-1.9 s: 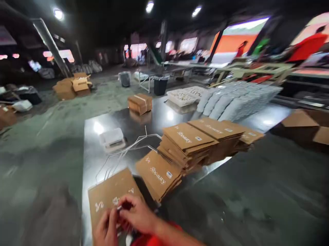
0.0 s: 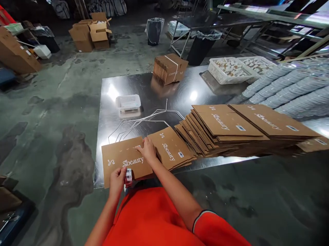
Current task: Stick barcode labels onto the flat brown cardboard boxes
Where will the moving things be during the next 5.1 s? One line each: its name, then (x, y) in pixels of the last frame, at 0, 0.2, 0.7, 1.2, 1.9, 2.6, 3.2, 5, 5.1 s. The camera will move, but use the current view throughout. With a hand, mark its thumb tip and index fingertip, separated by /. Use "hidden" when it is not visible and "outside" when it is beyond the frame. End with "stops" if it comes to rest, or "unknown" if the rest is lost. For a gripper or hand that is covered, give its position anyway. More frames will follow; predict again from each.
strip of barcode labels: (129, 177) (129, 177) (115, 178) (127, 180) (139, 180) (136, 180) (128, 175) hidden hidden
flat brown cardboard box: (126, 161) (126, 161) (124, 161) (169, 149) (173, 146) (173, 146) (173, 146) (173, 146) hidden
flat brown cardboard box: hidden hidden hidden (127, 160) (127, 160) (127, 160) (127, 160) (148, 143) (168, 147)
small white barcode label: (138, 148) (138, 148) (137, 147) (183, 153) (183, 154) (183, 154) (183, 154) hidden hidden
small white barcode label: hidden hidden hidden hidden hidden (131, 170) (138, 148) (162, 143) (176, 152)
left hand: (127, 166)/(126, 175) (128, 167)/(126, 176) (108, 168)/(109, 171) (122, 169)/(123, 167) (134, 171)/(138, 175) (134, 173)/(132, 181) (127, 166)/(126, 175) unknown
right hand: (138, 147)/(142, 144) (141, 145)/(143, 142) (141, 154)/(143, 149) (179, 158)/(190, 155) (153, 164)/(153, 155) (135, 171)/(136, 172) (140, 147)/(140, 150) (172, 151)/(175, 145) (185, 159)/(187, 155)

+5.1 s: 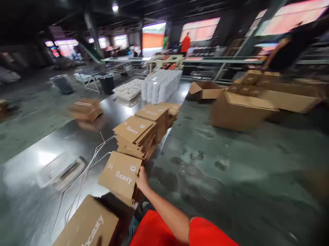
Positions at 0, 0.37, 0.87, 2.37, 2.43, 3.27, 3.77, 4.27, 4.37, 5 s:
strip of barcode labels: hidden hidden (103, 235) outside outside outside outside outside outside outside
flat brown cardboard box: (87, 227) (87, 227) (87, 227) (87, 227) (87, 227) (79, 243) (118, 169) (112, 176) stops
small white barcode label: hidden hidden (97, 227) (90, 208) (90, 208) (85, 211) (129, 166) (124, 170) stops

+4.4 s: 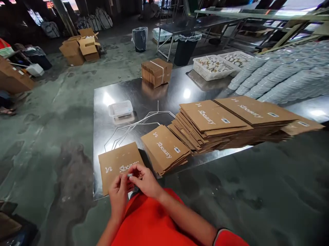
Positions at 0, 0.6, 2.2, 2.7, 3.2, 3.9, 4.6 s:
strip of barcode labels: (131, 183) (131, 183) (123, 184) (110, 188) (121, 180) (104, 190) (122, 185)
flat brown cardboard box: (121, 167) (121, 167) (123, 166) (121, 164) (165, 147) stops
small white barcode label: (130, 176) (128, 174) (133, 153) (134, 150) (179, 150) stops
left hand: (127, 175)/(130, 175) (128, 176)/(128, 187) (117, 174)/(120, 173) (100, 177)/(103, 175) (112, 174)/(117, 179) (90, 179)/(95, 187) (119, 182)/(120, 175)
right hand: (129, 179)/(129, 172) (131, 171)/(132, 173) (140, 151)/(140, 146) (138, 156)/(140, 151) (170, 159)/(176, 154) (130, 181)/(129, 179) (122, 181)/(124, 180)

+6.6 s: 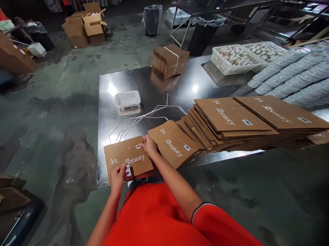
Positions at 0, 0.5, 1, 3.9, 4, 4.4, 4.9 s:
strip of barcode labels: (127, 171) (118, 174) (127, 175) (125, 181) (113, 184) (91, 195) (86, 193)
flat brown cardboard box: (128, 159) (127, 160) (176, 143) (173, 142) stops
stack of flat brown cardboard boxes: (129, 164) (129, 164) (129, 164) (142, 165) (134, 173) (116, 182) (115, 179)
small white barcode label: (139, 146) (138, 148) (189, 148) stops
left hand: (126, 164)/(128, 166) (112, 166)/(113, 171) (122, 166)/(124, 164) (123, 179)/(128, 172) (111, 183)/(113, 181) (91, 190)/(92, 191) (85, 189)/(85, 193)
right hand: (141, 145)/(143, 141) (141, 152)/(143, 151) (188, 152)/(196, 151) (142, 154)/(156, 135) (135, 158)/(149, 140) (120, 166)/(132, 146) (109, 175)/(116, 157)

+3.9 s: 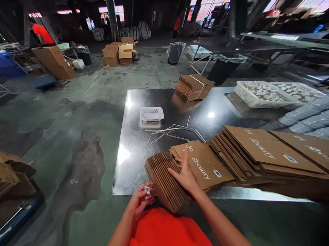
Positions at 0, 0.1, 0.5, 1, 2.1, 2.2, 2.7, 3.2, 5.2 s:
strip of barcode labels: (148, 193) (137, 193) (118, 197) (106, 195) (147, 195) (145, 195) (145, 195) (147, 195) (151, 193)
stack of flat brown cardboard boxes: (168, 180) (160, 187) (141, 191) (138, 188) (142, 185) stops
flat brown cardboard box: hidden hidden hidden (145, 186) (146, 184) (146, 184) (146, 184) (146, 184) (205, 165)
small white barcode label: hidden hidden hidden hidden (161, 172) (158, 175) (158, 174) (158, 174) (222, 176)
left hand: (147, 190)/(150, 184) (135, 191)/(137, 190) (119, 192)/(117, 193) (107, 190)/(104, 194) (150, 188)/(147, 190) (150, 187)/(146, 189) (149, 188)/(147, 189) (150, 187)/(147, 189) (151, 184)/(147, 189)
right hand: (169, 168)/(185, 152) (162, 171)/(176, 155) (144, 175)/(156, 158) (132, 182)/(139, 165) (164, 173)/(164, 175) (160, 173)/(161, 176) (159, 174)/(160, 177) (157, 174)/(160, 177) (216, 181)/(230, 182)

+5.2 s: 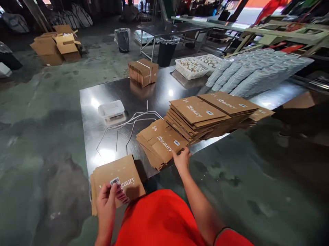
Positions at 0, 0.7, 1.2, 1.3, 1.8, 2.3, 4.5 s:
strip of barcode labels: (119, 191) (123, 191) (122, 192) (124, 192) (124, 190) (125, 190) (107, 202)
small white barcode label: hidden (120, 184) (130, 168) (130, 166) (129, 167) (131, 166) (127, 162)
left hand: (116, 183)/(115, 188) (122, 186)/(122, 197) (120, 185)/(119, 196) (121, 184)/(121, 193) (121, 183)/(121, 191) (122, 182)/(121, 191) (101, 199)/(105, 203)
right hand: (173, 149)/(182, 145) (122, 184)/(124, 184) (132, 165)/(133, 167) (132, 164)/(132, 166) (132, 164)/(132, 167) (130, 165)/(133, 161) (131, 162)/(132, 158)

